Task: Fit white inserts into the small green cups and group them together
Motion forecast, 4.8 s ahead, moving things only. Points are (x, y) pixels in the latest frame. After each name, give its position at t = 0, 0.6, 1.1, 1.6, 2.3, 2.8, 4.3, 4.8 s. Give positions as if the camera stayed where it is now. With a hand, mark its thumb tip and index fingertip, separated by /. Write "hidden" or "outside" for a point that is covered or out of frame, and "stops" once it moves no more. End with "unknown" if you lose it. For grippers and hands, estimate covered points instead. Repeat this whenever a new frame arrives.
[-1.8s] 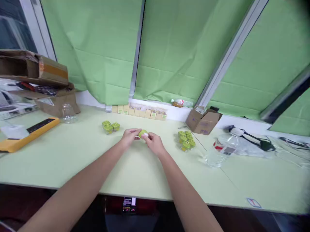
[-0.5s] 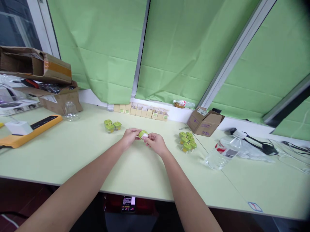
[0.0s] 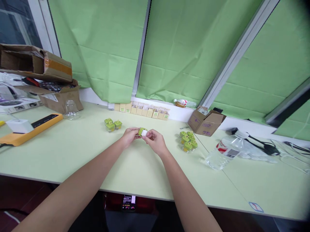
white insert: (144, 133) (145, 132) (144, 132) (144, 131) (144, 132) (144, 131) (141, 127) (143, 133)
right hand: (143, 137)/(147, 137) (143, 135)/(148, 137) (145, 133)/(147, 135) (149, 133)/(150, 135) (145, 133)/(147, 136) (147, 133)/(148, 136) (152, 130)/(152, 132) (145, 133)/(148, 127)

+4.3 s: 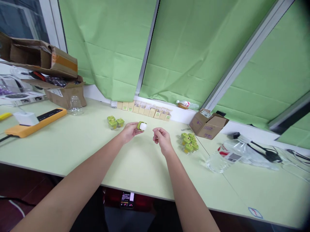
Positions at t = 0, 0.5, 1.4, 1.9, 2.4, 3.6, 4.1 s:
small green cup: (140, 126) (142, 130) (144, 132) (143, 131) (148, 135) (147, 138) (147, 140)
white insert: (143, 126) (145, 132) (148, 134) (148, 131) (151, 138) hidden hidden
left hand: (142, 125)/(143, 124) (145, 129)/(147, 129) (147, 129)/(147, 131) (146, 128)/(147, 129) (141, 126)/(142, 123) (150, 147)/(148, 141) (151, 144)/(150, 140)
right hand: (154, 130)/(154, 131) (148, 132)/(150, 126) (148, 132)/(148, 129) (153, 130)/(150, 129) (150, 131)/(151, 132) (152, 133)/(153, 135) (152, 134)/(152, 137)

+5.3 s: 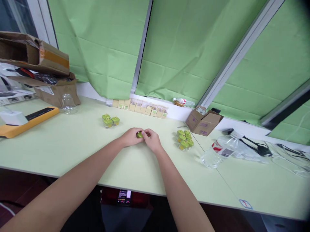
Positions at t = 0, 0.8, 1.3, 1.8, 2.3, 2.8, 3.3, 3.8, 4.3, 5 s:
small green cup: (140, 135) (124, 127) (115, 123) stops
small green cup: (184, 144) (184, 144) (185, 141) (182, 137) (140, 136) (144, 134) (147, 133) (148, 134) (148, 133) (144, 136)
left hand: (144, 139)/(146, 136) (123, 124)/(122, 122) (130, 123)/(131, 119) (138, 131)/(140, 128) (145, 142)/(146, 135) (144, 140)/(144, 129) (141, 136)/(149, 131) (137, 132)/(145, 128) (143, 138)/(149, 131) (142, 138)/(152, 131)
right hand: (143, 133)/(143, 135) (147, 132)/(146, 135) (175, 137)/(176, 133) (172, 138)/(171, 131) (143, 133)/(142, 132) unknown

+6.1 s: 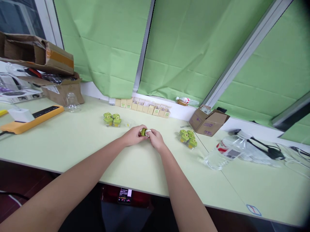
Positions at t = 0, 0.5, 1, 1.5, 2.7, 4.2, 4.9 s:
white insert: (148, 132) (152, 130) (156, 128) (152, 132) hidden (149, 136) hidden
left hand: (148, 138)/(148, 132) (147, 135)/(146, 130) (147, 135)/(146, 129) (147, 134)/(145, 129) (146, 136)/(150, 128) (146, 132)/(144, 126) (148, 138)/(147, 132)
right hand: (148, 132)/(147, 134) (150, 133)/(150, 129) (154, 129)/(155, 124) (150, 134)/(150, 129) (147, 132)/(145, 132) (156, 128)/(155, 126) (149, 131)/(148, 131)

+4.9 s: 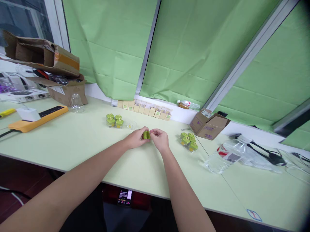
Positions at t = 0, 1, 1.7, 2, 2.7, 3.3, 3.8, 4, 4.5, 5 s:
small green cup: (146, 135) (145, 136) (144, 136) (145, 136) (149, 133) (148, 131) (149, 129) (149, 128) (144, 127) (144, 128)
left hand: (149, 140)/(149, 134) (145, 139)/(152, 132) (147, 140)/(152, 132) (147, 139)/(153, 131) (150, 138)/(156, 129) (149, 131)/(147, 128) (149, 130)/(150, 131) (149, 129)/(151, 131) (144, 126)/(143, 128) (145, 126)/(144, 128)
right hand: (151, 133)/(149, 133) (147, 136)/(143, 136) (147, 136)/(145, 136) (149, 135)/(146, 136) (148, 133)/(148, 130) (147, 132)/(147, 129) (148, 129)/(148, 128) (148, 128)/(147, 127) (152, 140)/(149, 135) (147, 131)/(149, 130)

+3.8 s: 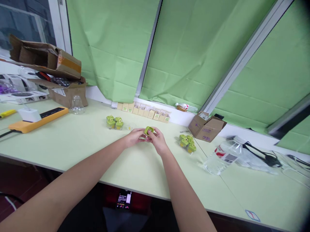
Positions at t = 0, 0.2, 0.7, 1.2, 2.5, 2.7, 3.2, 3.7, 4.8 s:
white insert: hidden hidden (151, 138) (148, 134) (148, 131) stops
left hand: (149, 132)/(150, 133) (149, 131)/(151, 133) (144, 128)/(142, 130) (145, 128)/(144, 130) (145, 127)/(145, 129) stops
right hand: (148, 131)/(148, 130) (148, 129)/(147, 129) (151, 142)/(149, 137) (147, 133)/(149, 132) (148, 131)/(149, 131) (148, 131)/(150, 130) (148, 130)/(151, 130) (149, 130)/(151, 129) (148, 130)/(149, 128)

